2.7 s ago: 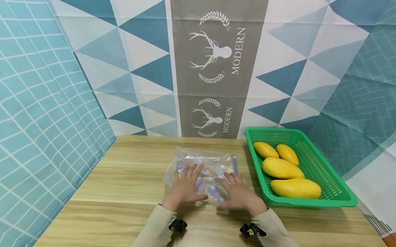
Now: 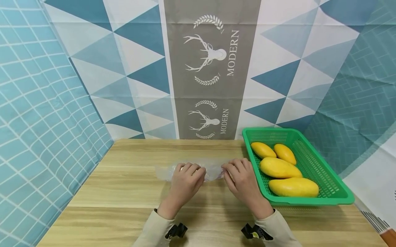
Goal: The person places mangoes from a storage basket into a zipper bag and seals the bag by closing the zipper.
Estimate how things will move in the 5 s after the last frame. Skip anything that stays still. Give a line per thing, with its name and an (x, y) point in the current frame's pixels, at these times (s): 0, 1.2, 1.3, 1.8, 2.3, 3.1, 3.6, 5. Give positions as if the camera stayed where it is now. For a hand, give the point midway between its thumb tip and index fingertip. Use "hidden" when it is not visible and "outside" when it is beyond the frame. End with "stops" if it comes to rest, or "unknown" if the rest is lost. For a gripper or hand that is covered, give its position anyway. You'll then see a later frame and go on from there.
clear zipper bag with purple zip: (199, 171) (200, 165) (200, 165) (201, 164) (203, 164) (215, 159) (220, 160) (213, 167)
left hand: (200, 172) (192, 166) (191, 166) (189, 166) (189, 167) (193, 172) (198, 181) (200, 172)
right hand: (220, 170) (235, 157) (235, 157) (234, 158) (234, 161) (233, 163) (228, 168) (213, 186)

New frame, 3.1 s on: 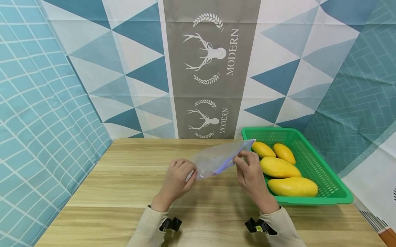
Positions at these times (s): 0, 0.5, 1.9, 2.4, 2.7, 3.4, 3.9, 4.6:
clear zipper bag with purple zip: (214, 159) (220, 160) (213, 167) (205, 173) (202, 174) (201, 174) (200, 174) (200, 170)
left hand: (193, 172) (197, 181) (199, 172) (198, 172) (198, 174) (199, 179) (196, 180) (181, 170)
right hand: (233, 163) (228, 168) (213, 186) (205, 196) (202, 198) (204, 197) (208, 192) (216, 182)

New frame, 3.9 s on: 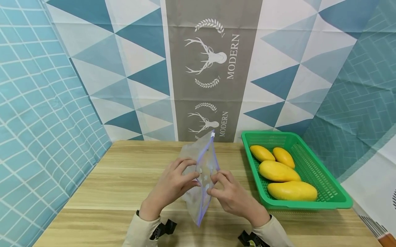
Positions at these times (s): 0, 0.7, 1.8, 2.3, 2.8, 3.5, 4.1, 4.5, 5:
clear zipper bag with purple zip: (200, 176) (200, 172) (202, 172) (205, 171) (206, 172) (206, 170) stops
left hand: (196, 182) (182, 172) (178, 170) (177, 170) (179, 167) stops
right hand: (208, 194) (216, 184) (227, 174) (232, 170) (234, 169) (231, 171) (225, 174) stops

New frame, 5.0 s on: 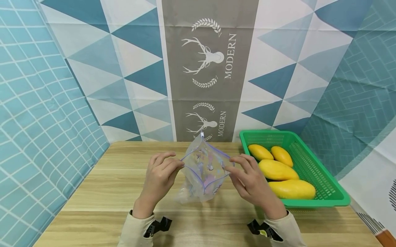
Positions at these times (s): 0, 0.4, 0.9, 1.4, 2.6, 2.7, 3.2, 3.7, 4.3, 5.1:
right hand: (225, 174) (233, 169) (249, 165) (255, 160) (260, 153) (259, 152) (260, 150) (262, 149) (261, 150) (258, 153)

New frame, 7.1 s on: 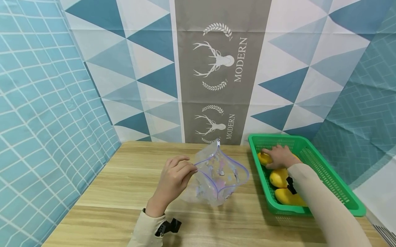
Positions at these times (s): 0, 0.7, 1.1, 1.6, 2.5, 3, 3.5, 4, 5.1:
small yellow mango: (267, 158) (267, 161) (267, 160) (268, 158) (270, 152) (273, 148) (271, 145) (269, 146) (251, 161)
right hand: (261, 160) (261, 160) (262, 162) (262, 161) (266, 156) (271, 152) (271, 151) (268, 152) (253, 172)

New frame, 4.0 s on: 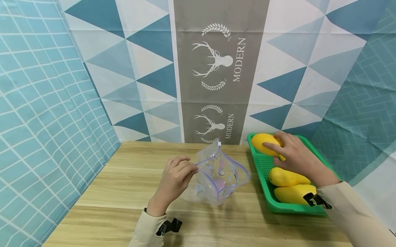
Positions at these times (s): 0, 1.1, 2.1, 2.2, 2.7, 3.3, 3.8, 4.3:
small yellow mango: (267, 145) (250, 160) (225, 171) (224, 171) (221, 174) (218, 171) (217, 173) (219, 177)
right hand: (267, 151) (252, 170) (226, 179) (225, 179) (221, 184) (218, 181) (217, 178) (225, 167)

